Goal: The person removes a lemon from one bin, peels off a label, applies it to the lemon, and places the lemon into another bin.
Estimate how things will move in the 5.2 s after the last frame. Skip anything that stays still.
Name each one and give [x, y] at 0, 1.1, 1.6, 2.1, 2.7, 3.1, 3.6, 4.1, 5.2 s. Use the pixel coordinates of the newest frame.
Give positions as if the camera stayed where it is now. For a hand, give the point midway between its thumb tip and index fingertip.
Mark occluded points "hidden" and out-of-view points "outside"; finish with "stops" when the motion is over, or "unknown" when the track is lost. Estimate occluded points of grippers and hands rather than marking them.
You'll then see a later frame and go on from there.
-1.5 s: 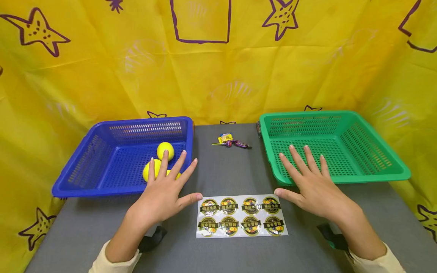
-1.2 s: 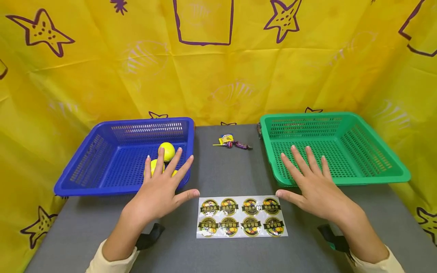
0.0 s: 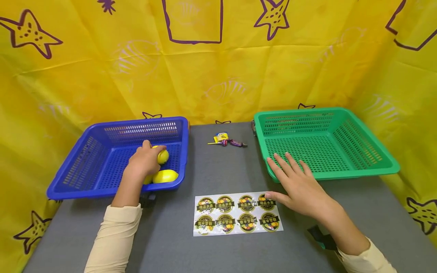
yellow lemon: [160, 155] [166, 140] [220, 153] [232, 174] stops
round black and gold label: [206, 206] [206, 206] [206, 206] [206, 206] [206, 206] [206, 206] [206, 206] [207, 204] [226, 170]
left hand: [158, 157] [165, 128] [224, 149] [237, 168] [234, 168] [229, 169] [206, 201] [204, 208] [222, 164]

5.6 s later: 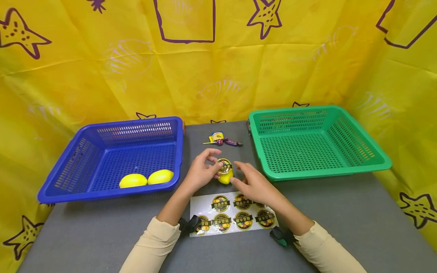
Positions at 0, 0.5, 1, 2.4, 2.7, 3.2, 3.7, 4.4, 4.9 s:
yellow lemon: [225, 174] [225, 174] [225, 174] [224, 174] [223, 174] [223, 174] [224, 172] [224, 173] [229, 165]
round black and gold label: [223, 166] [225, 168] [224, 167] [223, 170] [222, 170] [222, 170] [226, 170] [225, 172] [233, 164]
left hand: [220, 159] [221, 159] [221, 160] [217, 168] [216, 169] [216, 169] [219, 168] [209, 167] [185, 163]
right hand: [230, 172] [225, 161] [223, 164] [223, 167] [224, 166] [225, 168] [220, 172] [217, 175] [223, 166]

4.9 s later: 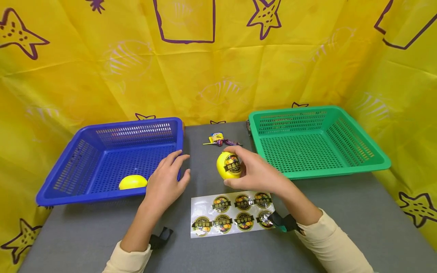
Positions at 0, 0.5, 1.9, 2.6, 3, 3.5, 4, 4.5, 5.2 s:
yellow lemon: [229, 166] [267, 115] [265, 136] stops
yellow lemon: [160, 179] [160, 179] [160, 179] [160, 179] [160, 179] [164, 178] [162, 173] [165, 155] [170, 163]
round black and gold label: [233, 165] [270, 112] [264, 134] stops
left hand: [185, 164] [185, 164] [187, 168] [187, 168] [170, 159] [165, 181] [165, 172] [162, 150] [171, 160]
right hand: [223, 167] [262, 117] [263, 132] [247, 155] [253, 159] [249, 164] stops

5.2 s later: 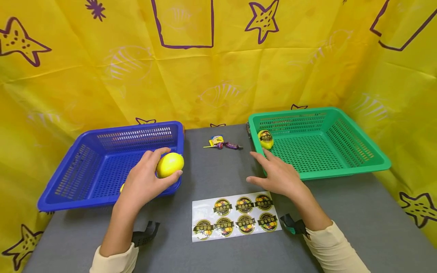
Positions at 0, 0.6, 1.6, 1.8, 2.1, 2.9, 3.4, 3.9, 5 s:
yellow lemon: [170, 165] [200, 163] [225, 172] stops
round black and gold label: [223, 207] [223, 207] [223, 207] [223, 207] [223, 207] [223, 207] [221, 205] [221, 204] [221, 163]
left hand: [172, 163] [202, 153] [227, 162] [224, 162] [213, 173] [222, 207] [221, 207] [220, 208] [216, 161]
right hand: [248, 166] [248, 166] [248, 165] [248, 164] [247, 170] [238, 214] unknown

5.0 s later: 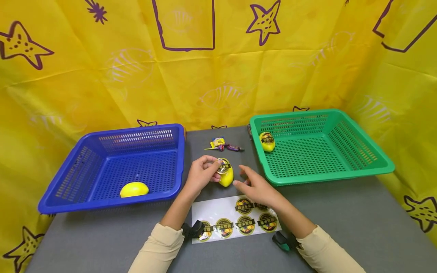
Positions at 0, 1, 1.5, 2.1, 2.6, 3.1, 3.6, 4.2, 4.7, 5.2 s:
yellow lemon: [225, 176] [225, 176] [226, 176] [226, 176] [226, 177] [226, 174] [225, 172] [280, 121] [285, 140] [282, 140]
round black and gold label: [223, 165] [223, 169] [225, 170] [226, 170] [224, 171] [225, 171] [224, 170] [281, 116] [281, 136] [278, 135]
left hand: [218, 163] [218, 167] [218, 168] [218, 170] [217, 174] [216, 174] [218, 177] [222, 182] stops
right hand: [234, 175] [222, 166] [223, 167] [225, 168] [226, 168] [218, 172] [220, 172] [274, 121] [279, 138] [276, 138]

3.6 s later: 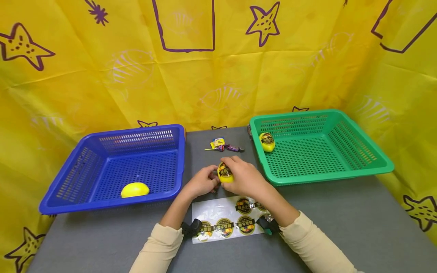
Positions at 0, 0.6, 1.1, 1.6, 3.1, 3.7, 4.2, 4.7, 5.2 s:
yellow lemon: [225, 172] [280, 121] [284, 140] stops
yellow lemon: [135, 190] [135, 190] [135, 190] [135, 190] [135, 190] [141, 188] [141, 185] [150, 169] [199, 152]
round black and gold label: [225, 170] [281, 116] [280, 136] stops
left hand: [218, 177] [222, 182] [222, 184] [223, 184] [184, 174] [146, 192] [141, 186] [151, 168] [200, 152]
right hand: [220, 172] [274, 121] [279, 138] [276, 138] [252, 177] stops

